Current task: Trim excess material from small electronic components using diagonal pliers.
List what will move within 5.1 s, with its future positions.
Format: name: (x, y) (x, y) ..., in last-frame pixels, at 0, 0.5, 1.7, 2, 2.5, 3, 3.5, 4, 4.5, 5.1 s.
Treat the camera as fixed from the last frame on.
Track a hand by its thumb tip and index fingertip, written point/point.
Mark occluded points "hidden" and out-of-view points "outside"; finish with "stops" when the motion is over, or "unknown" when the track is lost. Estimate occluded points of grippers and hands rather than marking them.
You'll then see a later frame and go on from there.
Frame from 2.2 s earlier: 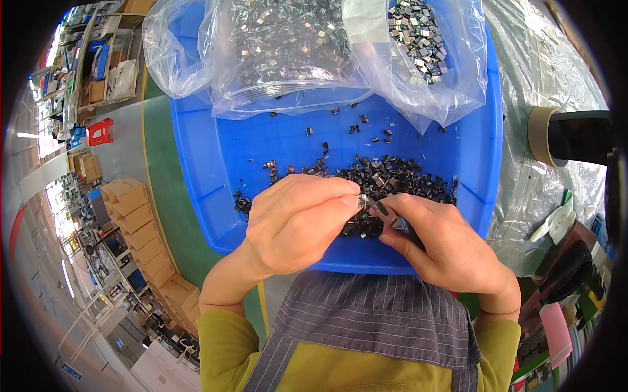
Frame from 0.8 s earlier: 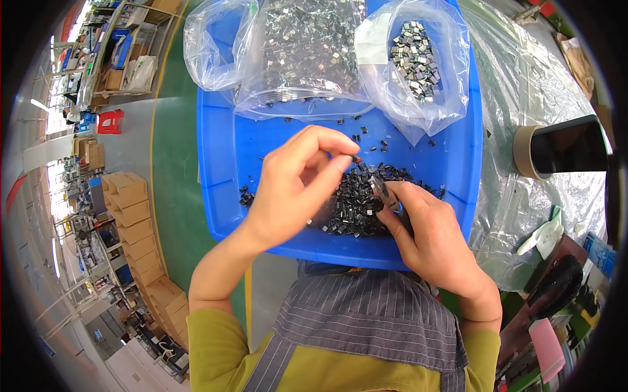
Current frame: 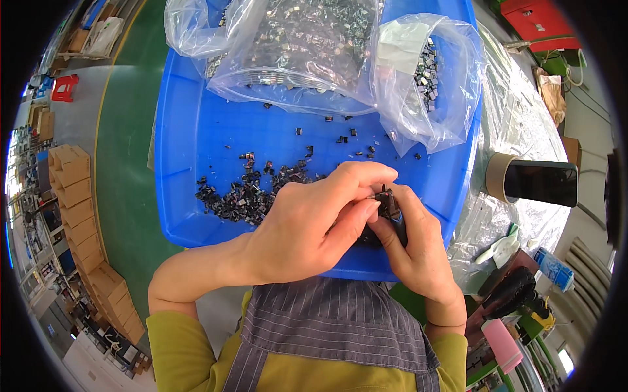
diagonal pliers: (392, 211) (395, 213) (383, 224) (377, 229) (380, 225) (379, 223) (377, 222) (377, 226) (381, 227) (377, 212)
small electronic component: (378, 196) (379, 197) (374, 212) (365, 203) (367, 201) (368, 200) (367, 199) (359, 207) (373, 216) (355, 196)
left hand: (365, 201)/(388, 166) (368, 202)/(392, 165) (366, 214)/(381, 173) (353, 207)/(356, 187) (351, 196)/(354, 181) (354, 194)/(353, 182) (354, 193)/(357, 183) (350, 204)/(356, 192) (360, 213)/(383, 192) (346, 204)/(357, 173)
right hand: (372, 224)/(374, 188) (374, 222)/(377, 188) (370, 242)/(371, 228) (367, 250)/(365, 232) (368, 245)/(365, 222) (366, 244)/(365, 222) (364, 243)/(365, 221) (363, 247)/(361, 220) (366, 246)/(365, 219) (370, 228)/(376, 200)

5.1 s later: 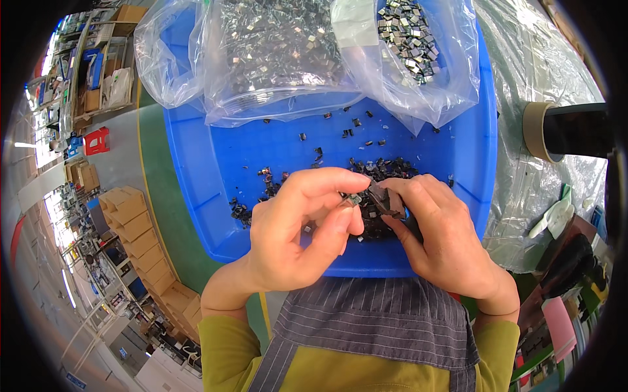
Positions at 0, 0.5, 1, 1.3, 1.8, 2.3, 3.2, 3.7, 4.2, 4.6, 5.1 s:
diagonal pliers: (395, 205) (395, 208) (398, 222) (399, 232) (394, 227) (395, 221) (428, 219) (482, 252) (413, 246) (416, 260) (406, 260)
small electronic component: (352, 199) (354, 202) (363, 211) (364, 219) (365, 216) (364, 206) (364, 199) (370, 202) (369, 199) (377, 201) hidden
left hand: (343, 209)/(350, 173) (343, 214)/(349, 178) (352, 218)/(358, 173) (355, 222)/(365, 169) (356, 221)/(370, 166) (358, 208)/(357, 196) (348, 197)/(352, 195) (354, 201)/(357, 201) (352, 202)/(357, 201) (359, 198)/(370, 197) (307, 113)/(314, 95)
right hand: (392, 222)/(389, 193) (393, 226)/(386, 195) (388, 240)/(382, 211) (386, 261)/(374, 234) (381, 256)/(374, 232) (383, 246)/(379, 217) (400, 240)/(393, 198) (422, 237)/(437, 209) (419, 244)/(410, 215) (416, 252)/(412, 226) (412, 256)/(407, 236)

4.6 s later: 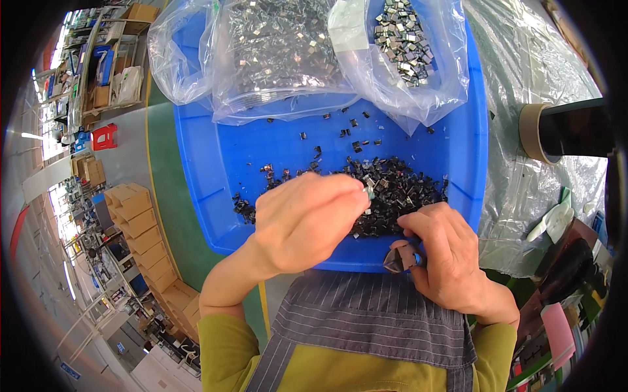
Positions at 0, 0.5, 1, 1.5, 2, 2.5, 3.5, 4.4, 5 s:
diagonal pliers: (409, 256) (400, 256) (396, 253) (395, 201) (406, 194) (409, 195) (412, 195) (400, 209) (390, 218)
small electronic component: hidden hidden hidden (352, 158) (362, 185) (366, 188) (375, 181) (355, 193) (363, 195)
left hand: (353, 191)/(361, 187) (307, 112)/(314, 95) (310, 90)/(306, 78) (338, 168)/(340, 141) (354, 192)/(362, 150) (361, 196)/(369, 154) (364, 188)/(379, 145) (347, 197)/(356, 164) (345, 192)/(347, 176)
right hand: (410, 249)/(405, 221) (406, 253)/(400, 231) (407, 252)/(397, 232) (399, 218)/(398, 197) (389, 208)/(386, 178) (389, 207)/(385, 174) (391, 205)/(397, 184) (378, 230)/(385, 215) (373, 232)/(380, 215)

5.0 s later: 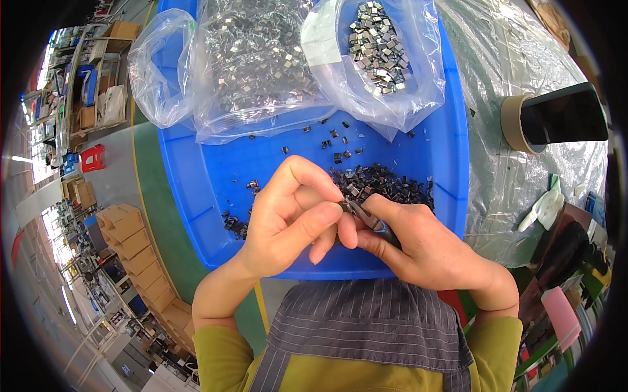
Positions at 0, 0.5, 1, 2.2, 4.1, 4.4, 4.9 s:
diagonal pliers: (376, 224) (375, 217) (378, 219) (381, 220) (370, 217) (370, 217) (370, 211)
small electronic component: (345, 206) (347, 204) (349, 202) (352, 212) (330, 212) stops
right hand: (359, 240)/(366, 223) (360, 234)/(364, 222) (361, 238)/(371, 225) (364, 234)/(370, 214) (380, 229)/(376, 210) (368, 234)/(373, 215) (379, 222)/(373, 192)

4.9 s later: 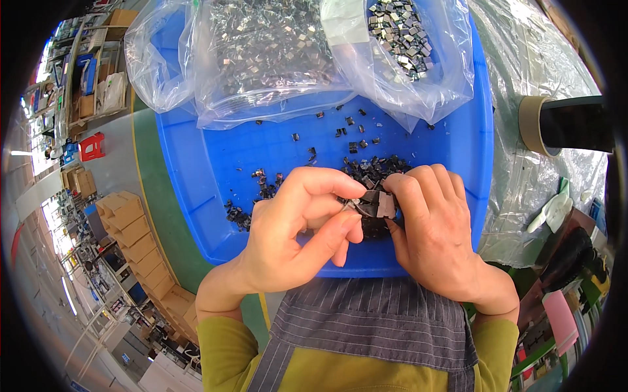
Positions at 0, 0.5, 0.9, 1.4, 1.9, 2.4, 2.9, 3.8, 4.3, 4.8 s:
diagonal pliers: (387, 206) (386, 209) (385, 219) (386, 209) (389, 224) (389, 225) (393, 232) (399, 226) (402, 215) (417, 203)
small electronic component: (350, 204) (351, 207) (350, 214) (352, 206) (356, 212) (357, 216) (360, 219) (368, 211) (362, 201) (362, 203)
left hand: (349, 217)/(351, 184) (349, 218)/(349, 186) (348, 223)/(350, 193) (349, 219)/(354, 184) (350, 220)/(360, 187) (350, 222)/(362, 188) (355, 225)/(373, 163) (358, 213)/(355, 201) (343, 203)/(343, 194) (347, 203)/(346, 202)
right hand: (394, 218)/(391, 187) (399, 215)/(396, 197) (390, 233)/(389, 212) (394, 223)/(391, 198) (382, 237)/(385, 217) (375, 244)/(375, 224) (376, 255)/(374, 238) (378, 249)/(378, 226) (384, 236)/(386, 215) (389, 224)/(392, 205)

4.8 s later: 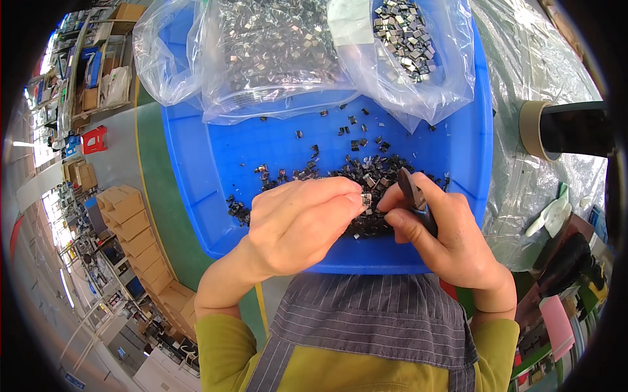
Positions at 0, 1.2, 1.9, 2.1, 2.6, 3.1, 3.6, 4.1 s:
diagonal pliers: (419, 203) (412, 230) (416, 199) (415, 199) (416, 201) (415, 200) (420, 207) (410, 211)
left hand: (351, 200)/(350, 198) (289, 112)/(287, 102) (372, 199)/(383, 162) (372, 199)/(382, 162) (372, 199)/(385, 162) (372, 198)/(385, 164) (373, 207)/(403, 177) (368, 206)/(385, 168)
right hand: (391, 222)/(394, 204) (408, 241)/(409, 210) (400, 212)/(396, 179) (400, 213)/(395, 179) (401, 213)/(394, 179) (399, 214)/(394, 180) (397, 217)/(402, 195) (386, 228)/(394, 213)

